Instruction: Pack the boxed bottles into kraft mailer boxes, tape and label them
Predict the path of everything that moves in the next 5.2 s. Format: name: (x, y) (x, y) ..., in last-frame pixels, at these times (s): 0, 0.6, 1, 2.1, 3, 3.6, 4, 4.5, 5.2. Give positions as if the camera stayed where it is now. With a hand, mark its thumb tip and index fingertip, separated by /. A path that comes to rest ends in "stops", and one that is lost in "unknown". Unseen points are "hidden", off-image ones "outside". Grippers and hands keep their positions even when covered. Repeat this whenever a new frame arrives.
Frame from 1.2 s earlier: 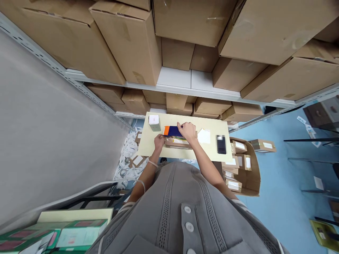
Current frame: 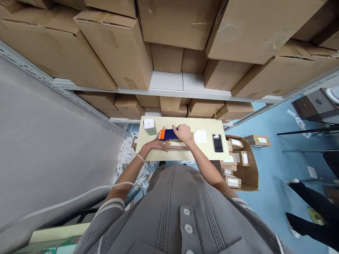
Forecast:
blue and orange tape dispenser: (169, 135) (176, 135) (214, 136) (202, 136) (203, 123) (204, 113) (179, 81) stops
kraft mailer box: (175, 145) (178, 145) (179, 139) stops
left hand: (168, 148)/(169, 139) (167, 150)/(169, 131) (166, 149)/(168, 130) (167, 149)/(168, 129) (167, 149)/(168, 130) (167, 149)/(168, 130) (166, 149)/(168, 130) (169, 147)/(166, 127) (170, 135)/(167, 133)
right hand: (173, 125)/(177, 132) (176, 125)/(183, 131) (217, 128)/(220, 135) (201, 130)/(206, 131) unknown

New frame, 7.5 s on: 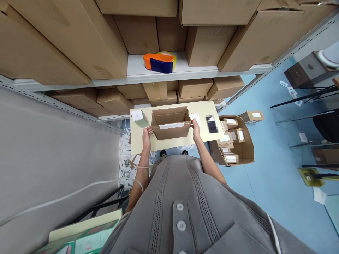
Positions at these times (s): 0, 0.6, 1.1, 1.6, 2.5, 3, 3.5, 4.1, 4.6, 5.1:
kraft mailer box: (171, 123) (173, 129) (170, 127) (169, 125) (169, 120) (169, 126) (170, 127) (166, 131) (148, 162) (129, 209)
left hand: (143, 128)/(151, 127) (144, 127)/(153, 126) (143, 126)/(153, 124) (139, 125)/(151, 122) (148, 123)/(153, 122) (152, 129)/(155, 128) unknown
right hand: (195, 119)/(189, 122) (194, 118)/(188, 119) (190, 124)/(192, 115) (191, 117)/(187, 114) (190, 128)/(188, 119) (186, 125)/(182, 127) (187, 124)/(184, 125) (182, 128)/(181, 126) (158, 143)/(161, 146) (126, 189)/(135, 182)

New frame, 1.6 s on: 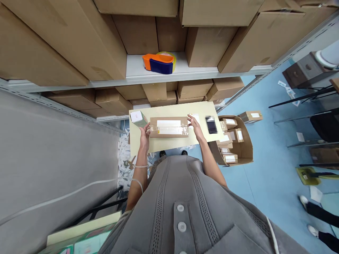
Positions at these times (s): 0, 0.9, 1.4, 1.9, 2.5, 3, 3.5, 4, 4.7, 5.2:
kraft mailer box: (169, 127) (169, 121) (169, 127) (170, 129) (166, 132) (148, 164) (129, 213) outside outside outside
left hand: (139, 127)/(150, 124) (148, 125)/(153, 124) (152, 131)/(155, 129) unknown
right hand: (192, 119)/(187, 116) (190, 129)/(189, 121) (186, 126)/(182, 128) (187, 126)/(184, 126) (182, 130)/(181, 127) (158, 145)/(161, 148) (125, 192)/(135, 184) outside/(103, 236) outside outside

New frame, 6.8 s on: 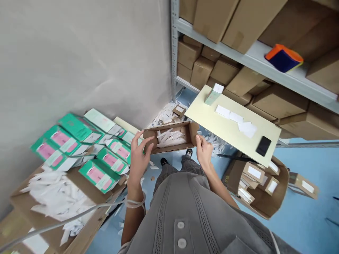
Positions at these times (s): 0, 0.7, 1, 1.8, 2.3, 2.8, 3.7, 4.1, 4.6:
kraft mailer box: (170, 138) (233, 131) (233, 122) (231, 120) (231, 120) (243, 115) (235, 121) stops
green boxed bottle: (214, 95) (214, 95) (214, 95) (214, 95) (214, 93) (210, 92) (236, 118) stops
handful of white paper strips: (171, 138) (221, 132) (223, 124) (224, 122) (224, 122) (224, 122) hidden hidden hidden
left hand: (153, 145)/(155, 139) (221, 127)/(219, 121) (222, 119)/(222, 112) (225, 97)/(222, 91) (220, 94)/(218, 86) (208, 89)/(205, 85) unknown
right hand: (198, 137)/(194, 137) (253, 142)/(242, 142) (248, 132)/(243, 133) (246, 129)/(243, 129) (245, 129)/(245, 131) (261, 124)/(257, 123) (253, 124)/(246, 127) (252, 125)/(246, 126) (247, 127)/(244, 125)

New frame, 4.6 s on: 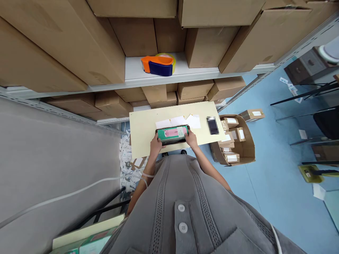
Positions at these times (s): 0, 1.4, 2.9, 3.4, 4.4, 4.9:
left hand: (162, 138)/(160, 133) (168, 147)/(167, 139) (160, 138)/(155, 134) (160, 137)/(158, 129) (171, 140)/(175, 130) (171, 140)/(174, 131)
right hand: (186, 134)/(185, 131) (181, 143)/(182, 134) (185, 136)/(188, 131) (186, 135)/(184, 125) (172, 81)/(170, 69) (156, 68)/(159, 61)

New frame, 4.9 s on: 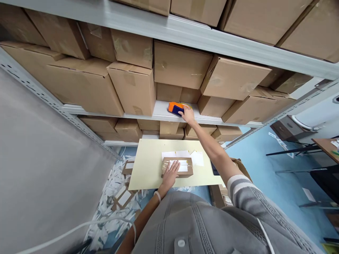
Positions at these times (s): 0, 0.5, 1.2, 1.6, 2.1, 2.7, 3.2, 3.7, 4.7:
blue and orange tape dispenser: (179, 109) (194, 148) (188, 164) (187, 164) (187, 164) (187, 165) (178, 165) (177, 165) (182, 164)
left hand: (177, 175)/(181, 164) (177, 176)/(181, 165) (177, 163)/(180, 162) (178, 162)/(179, 162) (181, 161)/(181, 161) (181, 165)/(180, 163) (162, 165)/(160, 165) (163, 167)/(161, 167) (167, 160)/(168, 160)
right hand: (178, 112)/(181, 108) (198, 136)/(198, 147) (193, 154)/(195, 163) (192, 154)/(194, 161) (192, 154)/(194, 162) (192, 155)/(194, 163) (183, 156)/(186, 163) (181, 156)/(185, 163) (186, 155)/(191, 162)

